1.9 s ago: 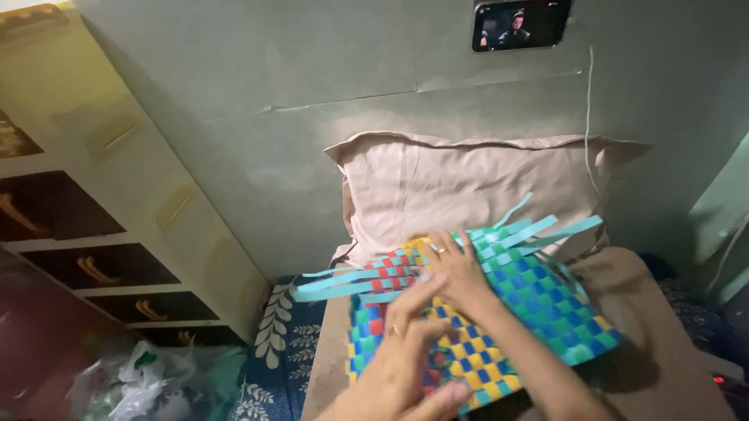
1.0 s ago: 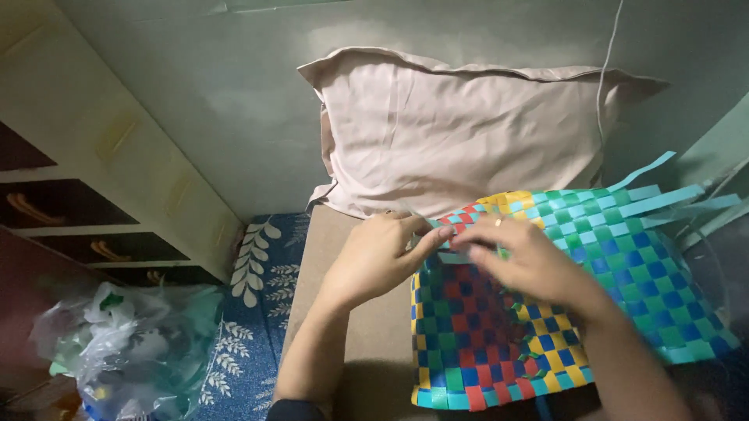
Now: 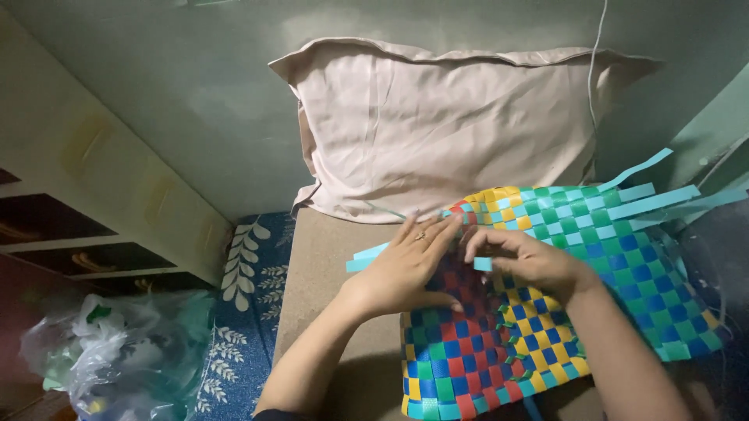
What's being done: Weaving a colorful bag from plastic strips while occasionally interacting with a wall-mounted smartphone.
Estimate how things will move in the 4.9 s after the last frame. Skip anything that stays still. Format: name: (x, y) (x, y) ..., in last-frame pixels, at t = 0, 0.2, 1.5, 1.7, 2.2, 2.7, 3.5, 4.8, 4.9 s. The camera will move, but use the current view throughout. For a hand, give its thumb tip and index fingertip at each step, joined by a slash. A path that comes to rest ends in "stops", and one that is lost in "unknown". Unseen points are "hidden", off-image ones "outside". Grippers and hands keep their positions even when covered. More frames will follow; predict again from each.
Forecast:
colorful woven plastic bag: (548, 295) (551, 296) (561, 296) (564, 296) (563, 297) (564, 300) (565, 300) (564, 307) (563, 309)
left hand: (456, 315)/(463, 220) (456, 314)/(461, 225) (460, 317)/(468, 229) (462, 318)/(472, 230) (464, 320)/(475, 234) (464, 322)/(475, 232) (465, 326)/(478, 232) (465, 284)/(437, 261) (469, 278)/(438, 265)
right hand: (479, 268)/(466, 267) (477, 261)/(472, 258) (489, 263)/(477, 261) (489, 261)/(472, 254) (485, 264)/(477, 269) (479, 259)/(460, 254) (476, 266)/(482, 265) (474, 268)/(468, 260) (474, 267)/(468, 261)

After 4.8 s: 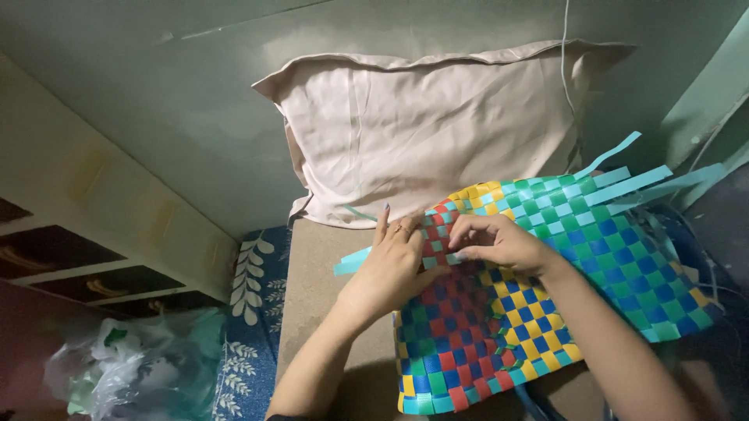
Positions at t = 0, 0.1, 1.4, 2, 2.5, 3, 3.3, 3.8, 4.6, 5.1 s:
colorful woven plastic bag: (541, 288) (540, 289) (537, 289) (526, 286) (525, 286) (521, 287) (522, 286) (527, 288) (523, 287) (532, 294)
left hand: (445, 273)/(418, 254) (449, 267)/(420, 258) (414, 254)/(385, 272) (389, 230)/(399, 236) (404, 238)/(415, 234) (414, 264)/(413, 260) (429, 293)/(419, 276) (422, 285)/(428, 259) (413, 309)/(443, 225) (420, 318)/(450, 228)
right hand: (455, 258)/(448, 250) (455, 257)/(448, 251) (442, 237)/(450, 239) (428, 269)/(418, 252) (441, 249)/(456, 267) (422, 253)/(443, 269) (426, 249)/(446, 268) (438, 252)/(445, 267) (416, 260)/(427, 264) (431, 258)/(436, 265)

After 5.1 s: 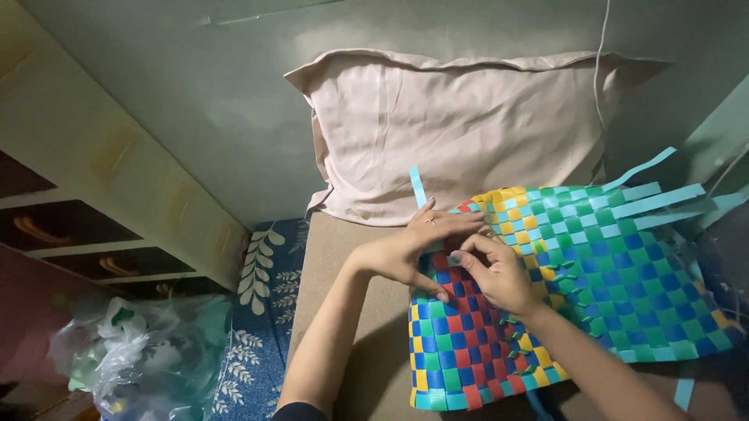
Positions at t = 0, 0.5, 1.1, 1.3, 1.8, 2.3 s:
left hand: (446, 309)/(480, 224) (452, 309)/(487, 225) (446, 295)/(479, 222) (446, 296)/(478, 224) (432, 267)/(422, 247) (448, 265)/(418, 251)
right hand: (455, 253)/(459, 261) (458, 244)/(454, 258) (466, 245)/(461, 262) (452, 249)/(454, 261) (468, 237)/(464, 242) (455, 241)/(457, 250)

